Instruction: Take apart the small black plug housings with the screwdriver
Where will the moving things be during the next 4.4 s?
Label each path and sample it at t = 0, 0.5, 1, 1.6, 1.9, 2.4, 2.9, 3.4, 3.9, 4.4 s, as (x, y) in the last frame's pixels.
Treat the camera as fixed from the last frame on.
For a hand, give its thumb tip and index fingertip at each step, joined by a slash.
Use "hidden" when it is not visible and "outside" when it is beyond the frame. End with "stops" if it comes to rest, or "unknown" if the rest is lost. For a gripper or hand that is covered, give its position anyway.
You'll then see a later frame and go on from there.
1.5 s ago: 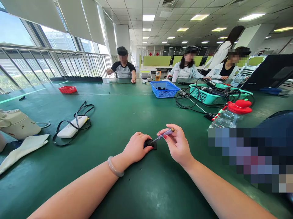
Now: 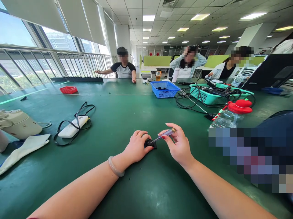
right hand: (163, 134)/(165, 125) (163, 135)/(166, 131) (163, 135)/(165, 128) (161, 140)/(162, 134) (166, 132)/(170, 126) (166, 131)/(171, 125) (167, 130)/(172, 123) (165, 129)/(172, 122) (169, 125)/(173, 120) (168, 125)/(171, 122)

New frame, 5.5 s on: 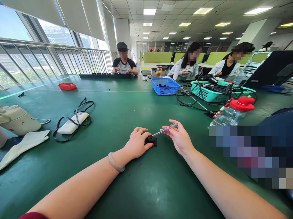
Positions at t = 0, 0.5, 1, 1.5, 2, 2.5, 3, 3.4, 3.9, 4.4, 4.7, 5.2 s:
clear-handled screwdriver: (165, 130) (165, 130) (167, 130) (166, 131) (165, 131) (166, 132) (171, 131) (167, 133) (171, 133) (163, 134) (165, 138) (159, 139)
right hand: (168, 124)/(170, 122) (165, 124)/(169, 125) (168, 123)/(171, 124) (169, 126)/(171, 125) (168, 126)/(171, 126) (169, 125)/(172, 126) (174, 122)/(176, 122) (166, 131)/(167, 125) (169, 132)/(171, 124) (161, 135)/(159, 127) (163, 139)/(162, 132) (156, 140)/(153, 135)

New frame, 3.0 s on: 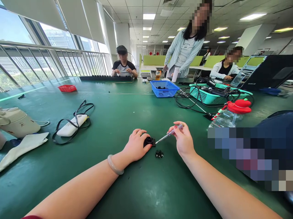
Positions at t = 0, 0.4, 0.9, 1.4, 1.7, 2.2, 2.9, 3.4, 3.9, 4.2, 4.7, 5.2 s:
clear-handled screwdriver: (170, 133) (166, 135) (170, 136) (162, 136) (164, 141) (158, 141) (162, 136) (162, 135) (170, 132) (172, 131) stops
black plug housing: (151, 142) (151, 142) (151, 141) (151, 141) (151, 140) (149, 141) (151, 141) (152, 139) (151, 141) (151, 141) (154, 146) (158, 152)
small black plug cover: hidden hidden hidden hidden hidden hidden (146, 142) (147, 140) (143, 134) (144, 136) hidden hidden
left hand: (150, 145)/(151, 139) (151, 145)/(150, 139) (150, 145)/(150, 138) (147, 145)/(150, 139) (150, 146)/(150, 139) (151, 146)/(151, 139) (151, 147)/(151, 139) (151, 142)/(155, 135) (142, 136)/(145, 131) (145, 137)/(145, 135) (164, 158)/(160, 140) (165, 158)/(163, 153)
right hand: (173, 125)/(175, 124) (165, 134)/(166, 128) (168, 135)/(170, 127) (160, 137)/(158, 130) (162, 142)/(161, 135) (155, 143)/(152, 137) (163, 136)/(159, 128) (160, 137)/(157, 129) (169, 133)/(171, 125) (171, 129)/(173, 122) (173, 126)/(175, 121) (173, 125)/(176, 121)

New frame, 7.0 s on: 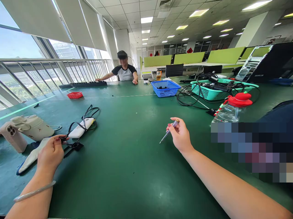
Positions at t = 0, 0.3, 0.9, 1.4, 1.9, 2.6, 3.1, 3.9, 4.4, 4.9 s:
small black plug cover: (64, 139) (67, 141) (72, 143) (73, 144) hidden hidden hidden (65, 146) (75, 146) hidden
left hand: (60, 138)/(65, 136) (65, 138)/(71, 136) (69, 140)/(74, 137) (70, 141)/(76, 140) (72, 143)/(77, 143) (72, 144)/(77, 144) unknown

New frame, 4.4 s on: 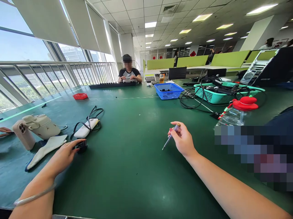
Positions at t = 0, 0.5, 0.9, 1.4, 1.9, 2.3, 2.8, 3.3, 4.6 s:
clear-handled screwdriver: (170, 137) (171, 137) (170, 137) (170, 137) (169, 137) (164, 136) (167, 136) (172, 134) (164, 135)
black plug housing: (82, 148) (82, 148) (82, 148) (81, 147) (81, 146) (135, 141) (152, 139) stops
left hand: (78, 147)/(83, 140) (80, 144)/(82, 137) (84, 144)/(83, 138) (85, 144)/(83, 139) (85, 145)/(82, 144) (133, 142)/(139, 137) (150, 141)/(156, 134) (151, 143)/(151, 137) (153, 145)/(151, 138)
right hand: (170, 129)/(171, 125) (169, 127)/(171, 124) (169, 128)/(170, 125) (168, 128)/(170, 125) (168, 128)/(169, 125) (162, 138)/(158, 131) (166, 130)/(169, 121) (167, 125)/(170, 125) (164, 133)/(164, 131)

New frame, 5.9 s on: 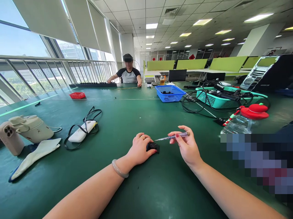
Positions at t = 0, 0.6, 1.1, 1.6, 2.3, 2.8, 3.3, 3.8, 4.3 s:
clear-handled screwdriver: (173, 137) (172, 139) (172, 139) (174, 140) (173, 138) (170, 138) (169, 138) (169, 137) (167, 144)
right hand: (176, 133)/(179, 129) (174, 136)/(176, 131) (174, 136)/(176, 130) (176, 136)/(177, 131) (173, 134)/(176, 129) (173, 131)/(176, 132) (172, 132)/(175, 131) (173, 132)/(176, 133) (171, 135)/(172, 134)

